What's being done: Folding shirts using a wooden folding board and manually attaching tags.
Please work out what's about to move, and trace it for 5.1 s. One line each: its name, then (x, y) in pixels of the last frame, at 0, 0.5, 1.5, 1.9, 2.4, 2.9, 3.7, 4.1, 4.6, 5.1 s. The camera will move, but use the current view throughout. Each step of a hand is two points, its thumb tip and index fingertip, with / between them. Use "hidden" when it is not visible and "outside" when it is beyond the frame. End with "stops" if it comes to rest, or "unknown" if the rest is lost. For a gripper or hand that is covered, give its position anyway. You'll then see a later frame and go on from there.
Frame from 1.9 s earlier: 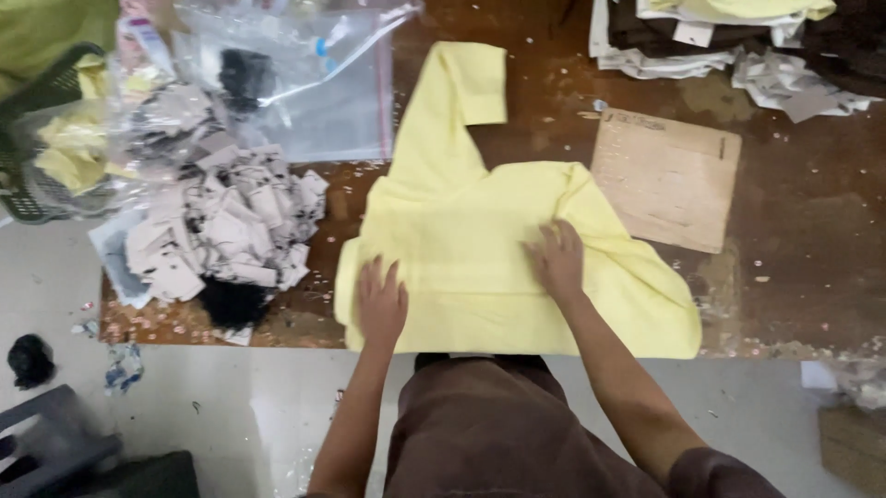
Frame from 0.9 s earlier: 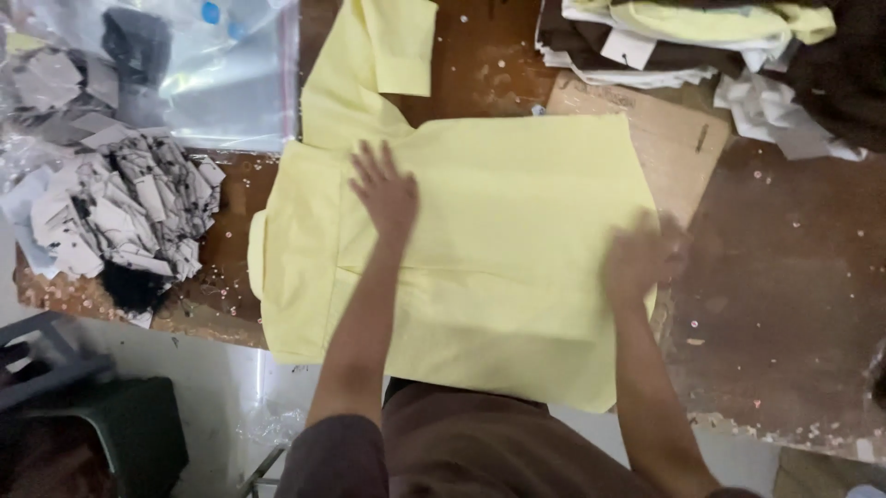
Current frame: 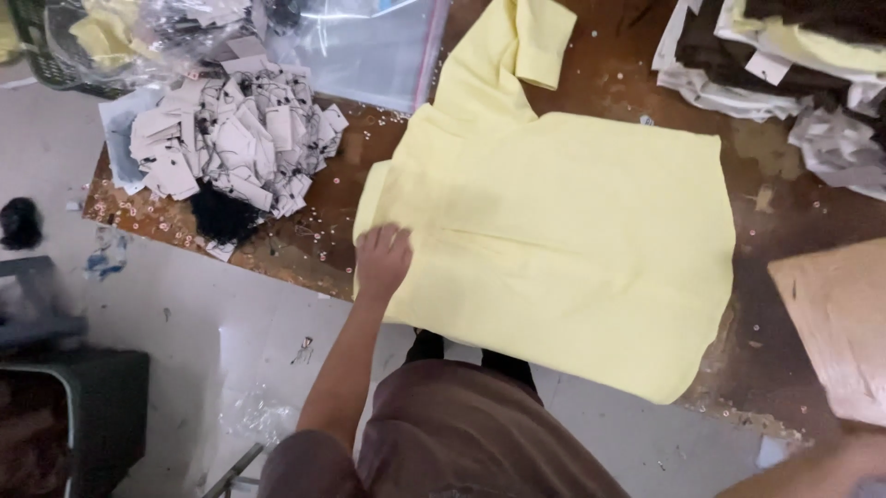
yellow shirt: (547, 242) (557, 255) (554, 259) (557, 268) (575, 233) (571, 230) (563, 228) (552, 233) (549, 255) (554, 264)
wooden folding board: (838, 329) (452, 226) (377, 211) stops
left hand: (413, 241)/(418, 227) (334, 264)/(337, 246) (386, 347)/(389, 334) (373, 294)/(362, 262) (365, 294)/(345, 272) (441, 263)/(435, 255) (446, 133)/(432, 132) (465, 110)/(451, 113) (427, 232)/(424, 212) (420, 240)/(417, 216)
right hand: (820, 376)/(811, 380) (506, 287)/(511, 281) (552, 375)/(548, 350) (637, 383)/(647, 380) (647, 348)/(666, 348) (457, 293)/(467, 275) (681, 202)/(681, 181) (684, 189)/(690, 177) (620, 273)/(628, 259) (513, 227)/(516, 207)

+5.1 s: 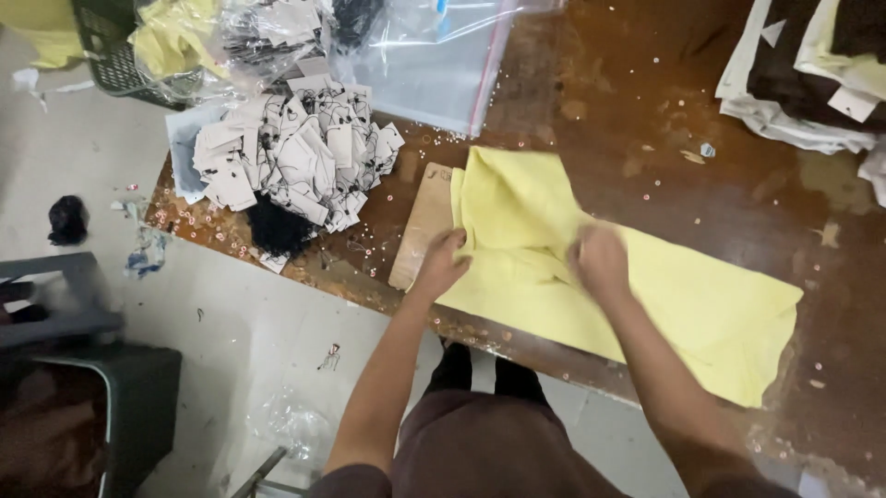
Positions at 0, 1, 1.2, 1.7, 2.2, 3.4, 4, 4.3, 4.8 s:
yellow shirt: (602, 284) (589, 288) (602, 287) (608, 292) (576, 296) (484, 273) (520, 274) (541, 302) (564, 291)
wooden folding board: (426, 221) (426, 221) (426, 221) (426, 221) (426, 221) (426, 221) (572, 292) (598, 339) (613, 303)
left hand: (469, 258)/(466, 234) (543, 300)/(542, 271) (575, 303)/(573, 281) (757, 424)/(757, 388) (644, 359)/(642, 351) (425, 297)/(432, 293) (484, 356)/(478, 353) (529, 374)/(528, 366) (576, 365)/(556, 356)
right hand: (570, 249)/(575, 229) (560, 233)/(572, 208) (712, 293)/(728, 272) (777, 313)/(798, 285) (729, 293)/(714, 284) (447, 210)/(424, 206) (543, 251)/(535, 213) (595, 277)/(586, 272) (626, 332)/(623, 330)

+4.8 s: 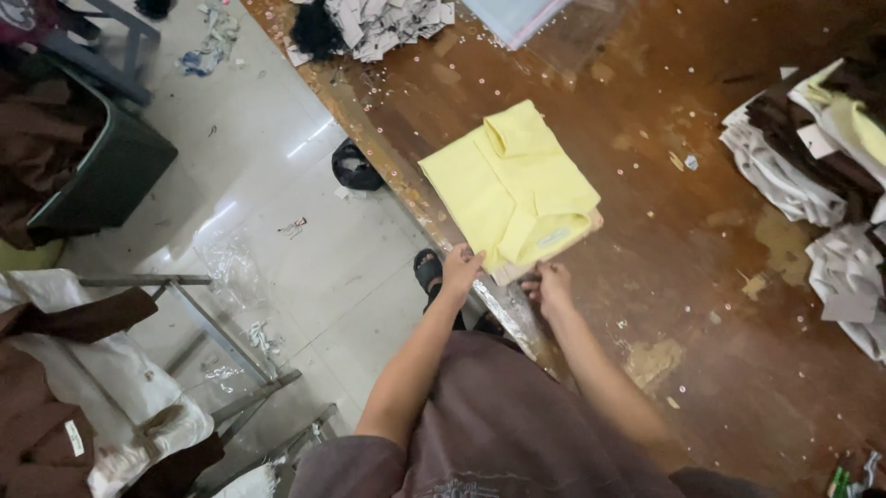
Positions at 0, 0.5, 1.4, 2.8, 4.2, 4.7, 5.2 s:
yellow shirt: (509, 187) (515, 179) (419, 42) (504, 186) (523, 219) stops
wooden folding board: (547, 259) (659, 291) (687, 233) stops
paper hang tag with string: hidden hidden hidden (508, 210) (585, 300) (553, 323) (541, 315)
left hand: (484, 252)/(472, 245) (488, 237)/(482, 243) (373, 56)/(374, 63) (466, 237)/(449, 216) (536, 291)/(535, 275) (551, 283)/(541, 273) (550, 285)/(545, 289)
right hand: (540, 265)/(540, 267) (688, 359)/(699, 360) (436, 42)/(449, 29) (525, 199)/(521, 203) (598, 263)/(588, 248) (558, 284)/(553, 290) (548, 290)/(541, 298)

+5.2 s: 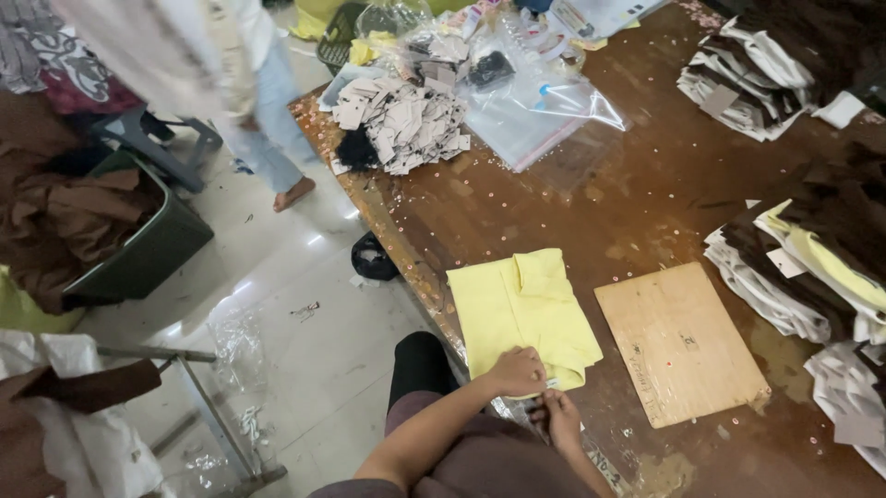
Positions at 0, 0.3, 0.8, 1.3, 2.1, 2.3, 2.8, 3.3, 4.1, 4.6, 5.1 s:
yellow shirt: (522, 318) (522, 322) (522, 327) (523, 326) (521, 325) (521, 324) (521, 325) (521, 326) (524, 325) (519, 318) (517, 240)
paper hang tag with string: (540, 419) hidden hidden hidden (549, 422) (547, 419) (547, 420) (545, 416) (555, 415) (565, 344) (544, 271)
left hand: (547, 386)/(543, 391) (547, 383)/(548, 381) (523, 345)/(527, 348) (533, 359)/(531, 350) (548, 385)/(564, 366) (546, 383)/(562, 364) (548, 383)/(563, 363) (552, 386)/(562, 364) (511, 409)/(527, 390) (511, 380)/(515, 380) (478, 311)/(492, 291)
right hand: (547, 392)/(540, 401) (545, 391)/(540, 387) (546, 415)/(543, 410) (570, 409)/(561, 403) (558, 391)/(548, 388) (554, 389)/(547, 390) (559, 386)/(551, 384) (554, 388)/(544, 381) (560, 413)/(543, 407) (543, 362)/(549, 359) (546, 321)/(558, 297)

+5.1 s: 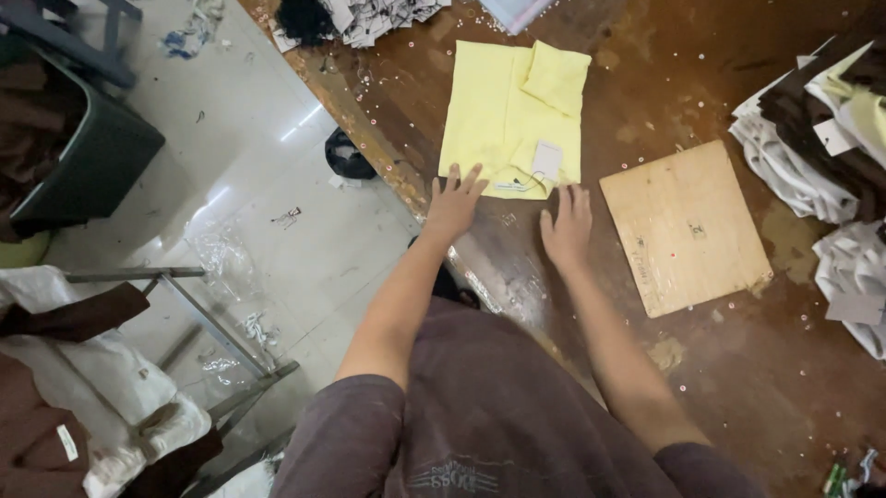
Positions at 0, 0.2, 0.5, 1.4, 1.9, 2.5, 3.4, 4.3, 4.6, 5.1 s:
yellow shirt: (514, 120) (515, 120) (515, 115) (566, 103) outside outside outside outside outside hidden
paper hang tag with string: (547, 160) (547, 160) (547, 160) (575, 135) outside outside outside outside hidden hidden
left hand: (470, 208)/(486, 185) (476, 209)/(486, 185) (477, 209)/(486, 182) (560, 110)/(552, 86) outside outside outside (779, 108)/(819, 75) (498, 358)/(532, 368) (261, 434)/(251, 468)
right hand: (547, 215)/(562, 187) (544, 224)/(559, 207) (525, 183)/(535, 165) (595, 107)/(600, 113) outside outside outside (874, 348)/(870, 344) (510, 367)/(529, 370) (257, 452)/(260, 466)

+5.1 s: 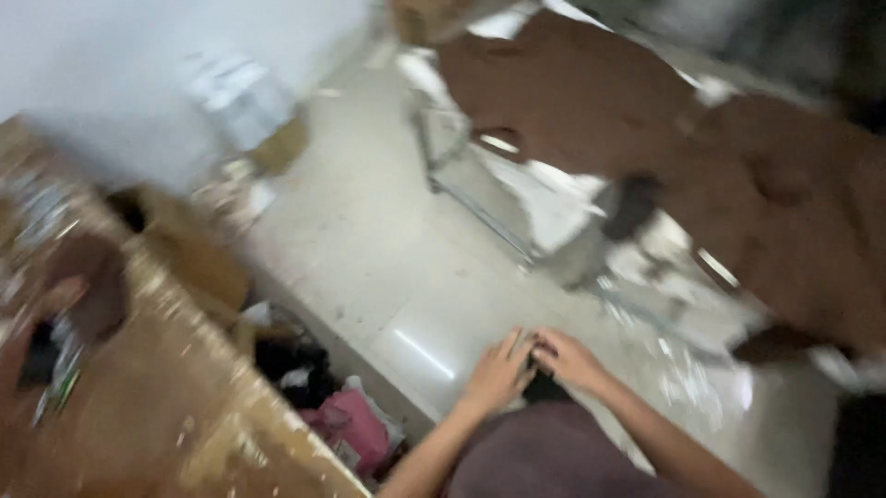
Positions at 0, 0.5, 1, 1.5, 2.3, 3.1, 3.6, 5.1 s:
brown collared shirt: (789, 221) (789, 221) (808, 223) (787, 206) (799, 200) (452, 416) outside outside
left hand: (532, 374)/(533, 340) (709, 257)/(730, 242) (700, 188)/(713, 181) (619, 213)/(615, 213) (613, 217)/(601, 208) outside outside outside
right hand: (534, 351)/(531, 330) (800, 347)/(821, 335) (794, 328)/(809, 302) (791, 311)/(793, 293) (756, 265)/(745, 259) (472, 334)/(454, 337) outside outside

